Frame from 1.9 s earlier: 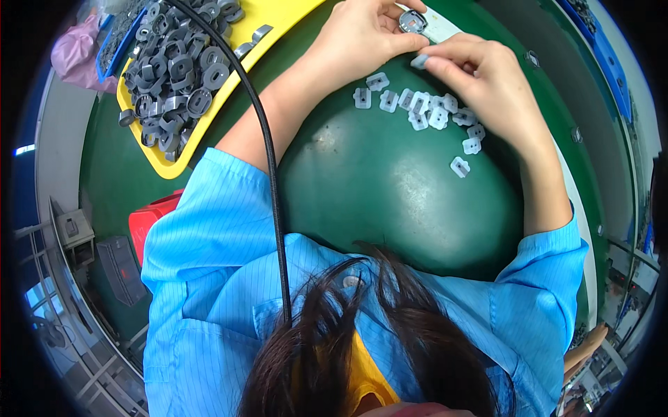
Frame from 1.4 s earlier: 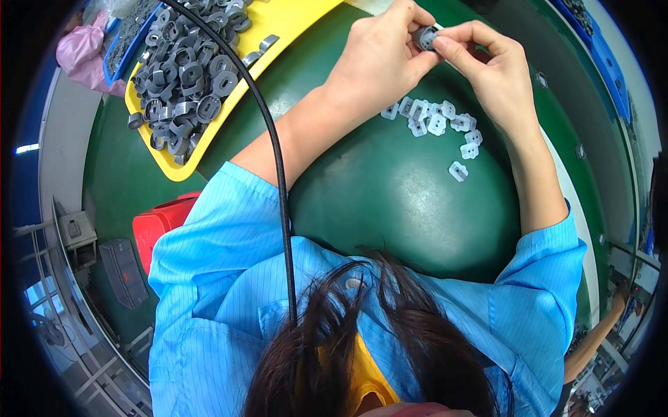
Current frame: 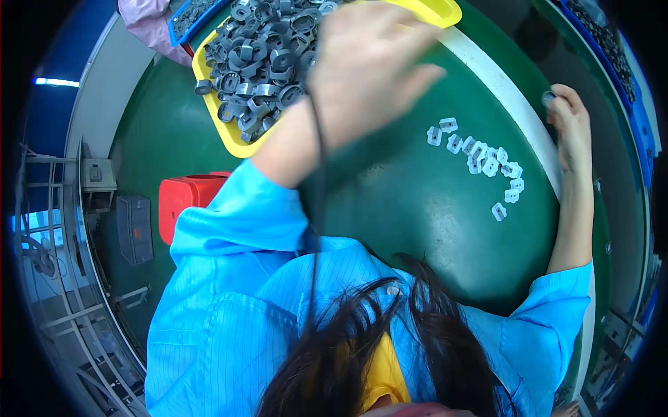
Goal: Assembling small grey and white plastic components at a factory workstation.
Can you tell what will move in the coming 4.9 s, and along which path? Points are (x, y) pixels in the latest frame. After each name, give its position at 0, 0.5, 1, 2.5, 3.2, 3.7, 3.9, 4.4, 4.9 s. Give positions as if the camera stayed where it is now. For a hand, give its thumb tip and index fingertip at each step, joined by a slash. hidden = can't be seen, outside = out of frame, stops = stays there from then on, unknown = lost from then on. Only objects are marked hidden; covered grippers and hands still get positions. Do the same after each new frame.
grey round plastic housing: (549, 99) (576, 141) (603, 206) stops
grey round plastic housing: hidden hidden hidden (493, 93) (508, 92) (513, 106) (510, 110) (503, 110) (548, 98)
grey round plastic housing: hidden hidden hidden hidden (482, 86) (492, 100) (488, 101) (485, 102) (467, 106)
small white plastic insert: (449, 125) (449, 125) hidden (505, 92) (505, 90) (511, 105) (508, 110) (502, 110) hidden
left hand: (429, 74)/(434, 38) (338, 55)/(319, 19) (443, 36)/(445, 10) (494, 101)/(504, 75) (502, 104)/(507, 76) (504, 112)/(518, 86) (496, 118)/(515, 97) (491, 118)/(516, 103) (479, 118)/(495, 107)
right hand: (551, 101)/(550, 89) (564, 96)/(574, 81) (461, 129)/(454, 117) (516, 87)/(511, 94) (507, 86)/(509, 89) (512, 95)/(504, 94) (512, 103)/(506, 105) (505, 112)/(501, 103) (546, 98)/(549, 84)

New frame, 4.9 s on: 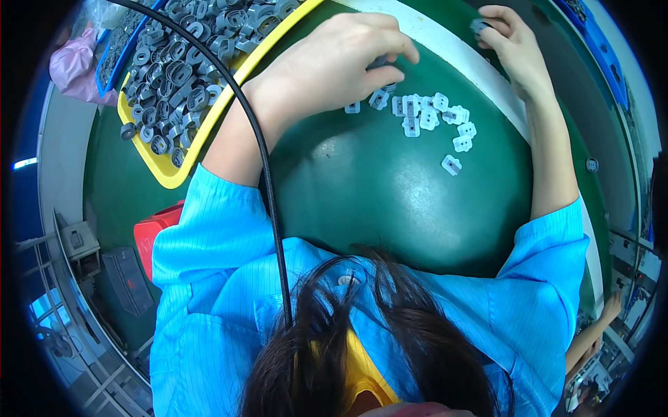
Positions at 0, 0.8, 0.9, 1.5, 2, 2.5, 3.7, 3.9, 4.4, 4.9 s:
grey round plastic housing: (481, 28) (575, 123) stops
grey round plastic housing: (380, 62) (368, 17) (392, 18) (408, 34) (415, 42) (423, 47) (410, 30) (417, 37) (431, 56) (431, 52)
small white plastic insert: (379, 99) (386, 81) (409, 34) (418, 35) (415, 42) (425, 47) (414, 30) (418, 39) (432, 58) (430, 53)
left hand: (398, 71)/(413, 53) (389, 24)/(383, 1) (401, 27)/(396, 8) (408, 50)/outside (424, 57)/outside (427, 65)/outside (409, 46)/outside (413, 51)/(436, 8) (430, 70)/(472, 29) (424, 66)/(460, 36)
right hand: (479, 29)/(479, 14) (397, 85)/(400, 75) (414, 46)/(408, 38) (426, 39)/(430, 33) (419, 33)/(430, 19) (427, 47)/(421, 46) (422, 39)/(428, 27) (424, 44)/(425, 35) (437, 52)/(426, 43) (436, 58)/(433, 52)

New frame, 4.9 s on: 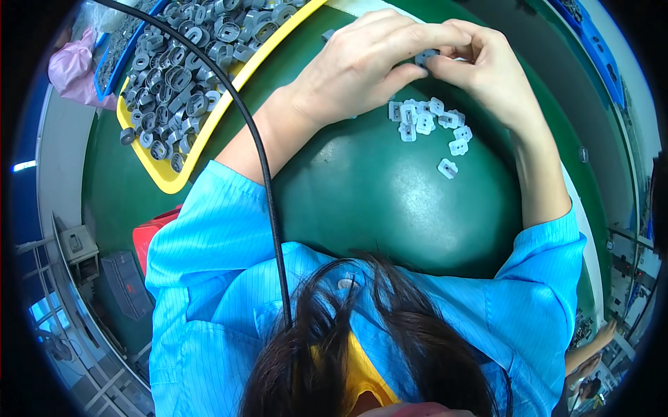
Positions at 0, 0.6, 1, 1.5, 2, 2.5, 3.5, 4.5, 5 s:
grey round plastic housing: (428, 58) (487, 33) (592, 203) stops
grey round plastic housing: hidden hidden (381, 41) (399, 42) (408, 38) (417, 51) (422, 62) (456, 34) (545, 119)
small white plastic insert: hidden (410, 111) (407, 113) (419, 41) (412, 38) (416, 46) (423, 61) (456, 34) hidden
left hand: (422, 71)/(457, 42) (388, 100)/(400, 57) (386, 55)/(393, 23) (415, 56)/(404, 24) (423, 53)/(402, 28) (430, 60)/(421, 33) (427, 78)/(430, 50) (394, 80)/(413, 44) (365, 83)/(389, 55)
right hand: (434, 63)/(431, 57) (484, 32)/(480, 23) (420, 111)/(427, 96) (429, 45)/(431, 44) (418, 42)/(423, 40) (424, 48)/(417, 45) (428, 54)/(425, 52) (464, 35)/(455, 24) (399, 116)/(406, 100)

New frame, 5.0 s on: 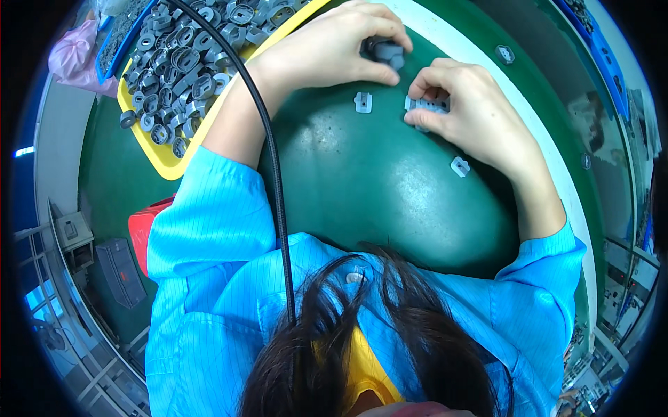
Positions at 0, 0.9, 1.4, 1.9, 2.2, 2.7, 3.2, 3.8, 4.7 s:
grey round plastic housing: (388, 52) (425, 36) (432, 52) (442, 44) (446, 35) hidden hidden (581, 147) (581, 147)
grey round plastic housing: hidden (421, 55) (418, 68) (403, 40) (409, 41) (380, 3) (408, 24) (420, 42) (440, 54)
grey round plastic housing: hidden hidden hidden hidden hidden (368, 19) (387, 28) (394, 37) (406, 53)
small white plastic insert: (412, 104) (427, 35) (436, 40) (444, 44) (446, 35) hidden hidden hidden hidden
small white plastic insert: (363, 102) (363, 102) (363, 102) (363, 102) (363, 102) (363, 102) (439, 43) (422, 43) (440, 53)
left hand: (380, 75)/(406, 49) (415, 12)/(431, 47) (431, 38)/(427, 56) (438, 62)/(444, 32) (437, 53)/(434, 21) (381, 5)/outside (413, 41)/(412, 25) (435, 65)/(442, 25) (434, 66)/(450, 42)
right hand: (413, 111)/(421, 95) (435, 43)/(441, 37) (444, 47)/(440, 44) (446, 49)/(436, 34) (447, 40)/(444, 25) (445, 41)/(447, 34) (431, 44)/(427, 35) (429, 48)/(433, 43) (446, 54)/(442, 44)

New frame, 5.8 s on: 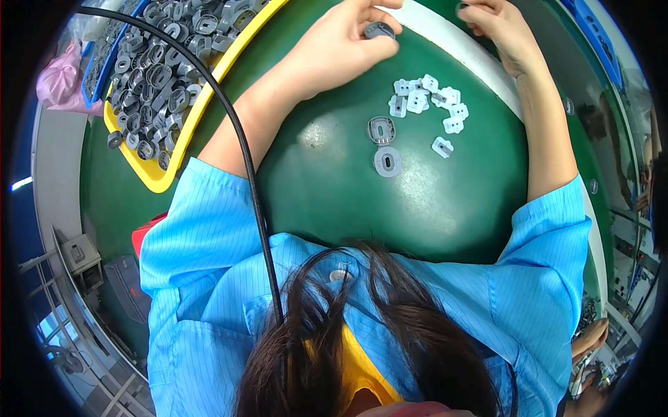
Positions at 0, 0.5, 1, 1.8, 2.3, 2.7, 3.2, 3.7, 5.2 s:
grey round plastic housing: (463, 9) (636, 190) stops
grey round plastic housing: (379, 31) (401, 35) (401, 32) (414, 48) (418, 40) (423, 53) (485, 25) (563, 96) (563, 96)
grey round plastic housing: (387, 162) (387, 162) (387, 162) (387, 162) (387, 162) (387, 162) (391, 164) (407, 60) (400, 28)
small white plastic insert: (443, 147) (436, 146) (413, 33) (416, 50) (421, 42) hidden hidden hidden hidden
left hand: (398, 46)/(400, 16) (402, 55)/(408, 14) (408, 42)/outside (412, 56)/(457, 18) (413, 55)/(452, 0) (419, 59)/(464, 16) (391, 150)/(427, 135) (396, 69)/(414, 53) (407, 43)/(405, 13)
right hand: (459, 16)/(458, 4) (446, 150)/(438, 134) (413, 37)/(420, 38) (426, 51)/(408, 37) (423, 40)/(412, 25) (421, 55)/(410, 32) (479, 27)/(482, 15) (465, 128)/(449, 113) (404, 25)/(404, 24)

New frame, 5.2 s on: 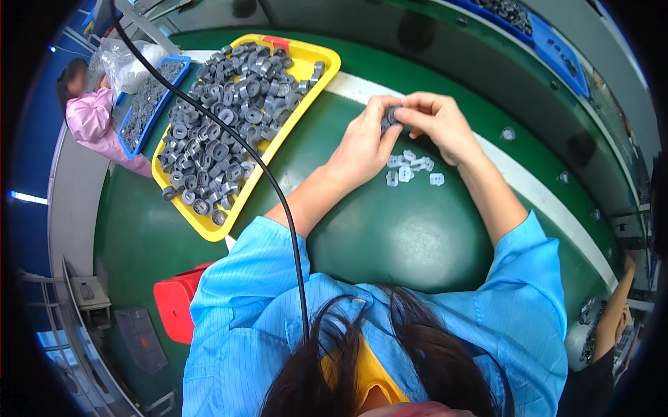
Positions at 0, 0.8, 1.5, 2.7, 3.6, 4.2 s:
grey round plastic housing: (394, 116) (401, 105) (442, 129) (512, 127) stops
grey round plastic housing: hidden hidden hidden (380, 119) (391, 107) (400, 98)
small white plastic insert: (436, 179) (436, 179) (436, 179) (436, 179) (416, 116) (410, 99)
left hand: (399, 127)/(396, 103) (400, 113)/(391, 92) (427, 140)/(430, 117) (394, 131)/(397, 107) (378, 149)/(389, 124) (393, 102)/(401, 91)
right hand: (396, 113)/(396, 111) (399, 106)/(403, 100) (431, 125)/(435, 124) (476, 122)/(483, 116) (416, 120)/(422, 123) (417, 104)/(418, 106)

